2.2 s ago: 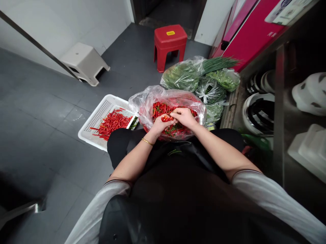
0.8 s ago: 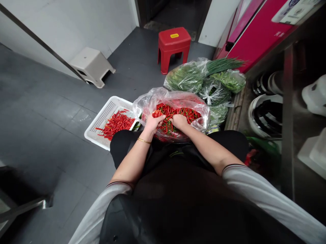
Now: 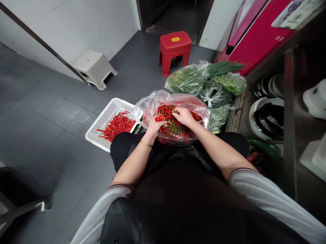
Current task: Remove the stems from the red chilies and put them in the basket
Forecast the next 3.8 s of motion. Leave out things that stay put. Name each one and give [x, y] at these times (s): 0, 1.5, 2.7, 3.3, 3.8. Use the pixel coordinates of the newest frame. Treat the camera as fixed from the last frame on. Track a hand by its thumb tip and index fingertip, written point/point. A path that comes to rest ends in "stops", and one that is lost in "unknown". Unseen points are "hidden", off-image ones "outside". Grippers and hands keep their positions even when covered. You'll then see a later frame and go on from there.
handful of red chilies: [160, 119] [164, 117] [166, 115] stops
left hand: [169, 121]/[163, 118] [172, 121]/[167, 117] [175, 120]/[169, 116] [176, 120]/[170, 115] [170, 123]/[166, 115]
right hand: [170, 115]/[171, 116] [177, 113]/[176, 114] [173, 116]/[173, 117] [174, 114]/[175, 118] [178, 121]/[181, 120]

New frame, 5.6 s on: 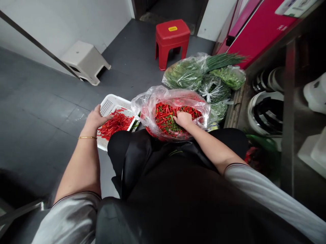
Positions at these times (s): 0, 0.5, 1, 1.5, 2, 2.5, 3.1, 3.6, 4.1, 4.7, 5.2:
handful of red chilies: hidden hidden hidden [168, 118] [158, 109] [166, 112] [166, 112] [154, 108] [157, 110] [164, 114] [169, 118]
left hand: [113, 116]/[105, 107] [181, 107]/[176, 112] [165, 112]/[165, 113] [172, 122]/[171, 122] [162, 112]/[162, 113] [174, 110]/[169, 113] [174, 116]/[171, 117] [161, 105]/[158, 109] [163, 110]/[160, 110] [175, 115]/[169, 119] [178, 122]/[175, 122]
right hand: [174, 117]/[178, 115] [178, 115]/[178, 115] [169, 132]/[171, 133] [172, 117]/[173, 120] [163, 123]/[162, 123] [168, 119]/[170, 121] [173, 106]/[169, 113] [157, 133]/[152, 129] [180, 117]/[173, 111] [179, 114]/[181, 113] [173, 112]/[180, 118]

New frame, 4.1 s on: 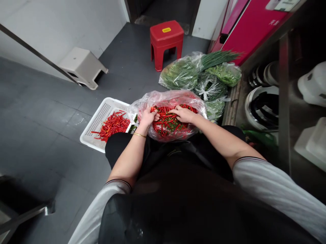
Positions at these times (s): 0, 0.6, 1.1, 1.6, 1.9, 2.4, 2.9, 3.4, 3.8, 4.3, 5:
handful of red chilies: [153, 110] [160, 115] [164, 118] [162, 119] [163, 119] [154, 109] [164, 114] [166, 117] [154, 110] [168, 115] [158, 111]
left hand: [159, 110]/[157, 111] [171, 115]/[166, 119] [173, 122]/[170, 122] [171, 114]/[172, 116] [171, 113]/[172, 115] [165, 110]/[165, 113] [169, 116]/[168, 114] [177, 120]/[173, 119] [163, 110]/[160, 112] [175, 118]/[170, 120] [168, 115]/[162, 114]
right hand: [177, 117]/[169, 111] [176, 113]/[177, 112] [168, 112]/[175, 118] [180, 101]/[178, 112] [173, 109]/[176, 116] [171, 115]/[175, 120] [172, 114]/[172, 112] [176, 106]/[182, 117] [175, 121]/[175, 121] [173, 114]/[172, 114] [166, 117]/[168, 118]

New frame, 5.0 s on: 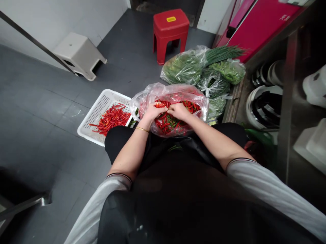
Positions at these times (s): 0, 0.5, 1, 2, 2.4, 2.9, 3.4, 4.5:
handful of red chilies: [160, 106] [159, 106] [168, 113] [161, 108] [162, 107] [159, 107] [154, 103] [165, 107]
left hand: [170, 110]/[164, 109] [168, 109]/[165, 111] [173, 118]/[171, 116] [172, 113]/[165, 112] [171, 114]/[168, 111] [166, 113]/[163, 111] [165, 103]/[157, 105] [174, 111]/[169, 109]
right hand: [166, 112]/[168, 114] [170, 120]/[172, 116] [171, 115]/[175, 119] [174, 120]/[173, 119] [180, 115]/[181, 115] [169, 114]/[174, 113] [170, 115]/[172, 115] [174, 104]/[175, 106]

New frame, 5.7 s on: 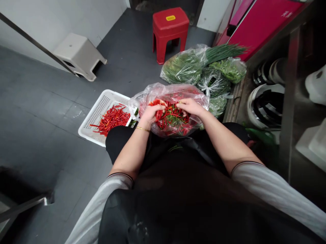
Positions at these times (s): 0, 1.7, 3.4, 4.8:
handful of red chilies: [157, 104] [161, 107] [164, 115] [149, 141]
left hand: [166, 108]/[165, 106] [169, 112]/[166, 108] [166, 121]/[170, 117] [162, 143]/[159, 136]

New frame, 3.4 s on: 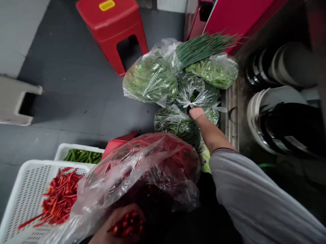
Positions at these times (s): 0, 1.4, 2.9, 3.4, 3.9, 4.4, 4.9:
a few red chilies: hidden hidden hidden outside [105, 236] [127, 230] [102, 224]
right hand: [190, 113]/[190, 114] outside [135, 201]/[137, 192] [132, 242]/[138, 235] [147, 208]/[148, 198] [130, 212]/[133, 204] [146, 203]/[137, 196]

